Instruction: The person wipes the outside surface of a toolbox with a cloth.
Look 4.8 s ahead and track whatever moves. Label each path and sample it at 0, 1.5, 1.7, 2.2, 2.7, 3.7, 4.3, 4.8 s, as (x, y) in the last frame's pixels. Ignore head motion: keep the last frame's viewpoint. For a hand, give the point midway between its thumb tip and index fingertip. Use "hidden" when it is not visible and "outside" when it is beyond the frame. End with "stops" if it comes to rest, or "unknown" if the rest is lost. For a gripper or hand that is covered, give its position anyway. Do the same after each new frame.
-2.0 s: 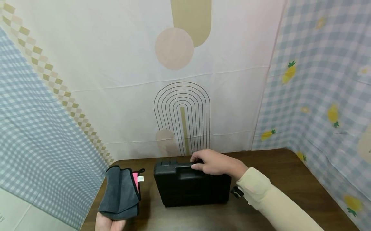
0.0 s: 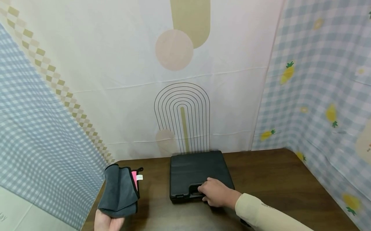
black plastic toolbox: (200, 176) (201, 182) stops
gray and pink cloth: (120, 191) (119, 192) (120, 191) (120, 190) (138, 180) (175, 170) (178, 167) (186, 166)
left hand: outside outside outside outside (137, 172) (173, 164) (182, 159) (193, 157)
right hand: (204, 199) (207, 157) (210, 155) stops

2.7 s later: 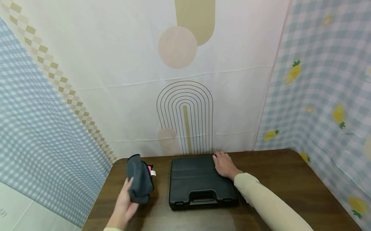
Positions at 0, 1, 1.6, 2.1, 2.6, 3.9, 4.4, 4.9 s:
gray and pink cloth: (140, 179) (177, 169) (180, 166) (188, 165) (199, 164) (174, 165) (173, 170) (174, 199)
left hand: (138, 171) (175, 163) (184, 158) (195, 156) (207, 157) (174, 160) (173, 167) (173, 193)

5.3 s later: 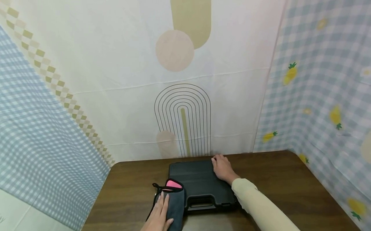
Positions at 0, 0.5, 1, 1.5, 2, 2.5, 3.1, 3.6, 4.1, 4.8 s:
gray and pink cloth: (170, 205) (180, 202) (200, 200) (203, 199) (187, 202) (180, 201) (182, 181) (185, 169) (185, 169) (194, 168)
left hand: (175, 204) (190, 206) (210, 203) (213, 203) (195, 201) (188, 197) (189, 174) (189, 161) (190, 160) (199, 160)

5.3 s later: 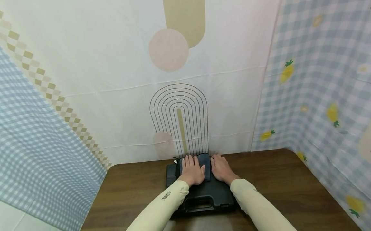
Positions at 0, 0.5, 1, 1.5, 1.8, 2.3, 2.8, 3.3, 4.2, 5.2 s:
gray and pink cloth: (195, 168) (195, 175) (194, 197) (194, 200) (191, 201) (173, 204) (173, 200) (171, 172) (172, 164) (189, 166)
left hand: (202, 160) (204, 169) (205, 196) (203, 203) (200, 205) (178, 206) (173, 194) (170, 168) (172, 160) (195, 159)

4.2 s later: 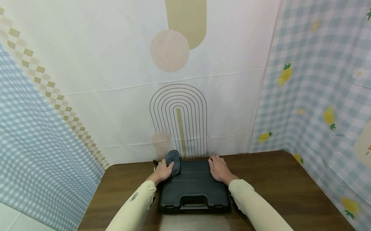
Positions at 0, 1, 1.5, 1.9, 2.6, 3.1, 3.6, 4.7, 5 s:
gray and pink cloth: (170, 165) (187, 166) (190, 167) (189, 171) (188, 196) (186, 201) (176, 204) (170, 187) (170, 173)
left hand: (171, 160) (194, 160) (196, 161) (197, 165) (197, 195) (195, 202) (183, 204) (167, 180) (168, 167)

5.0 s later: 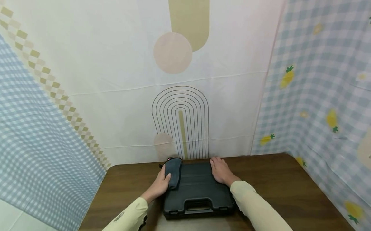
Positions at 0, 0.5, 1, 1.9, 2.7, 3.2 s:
gray and pink cloth: (172, 174) (174, 169) (176, 169) (193, 169) (193, 179) (195, 202)
left hand: (169, 168) (173, 162) (178, 161) (199, 161) (203, 176) (204, 207)

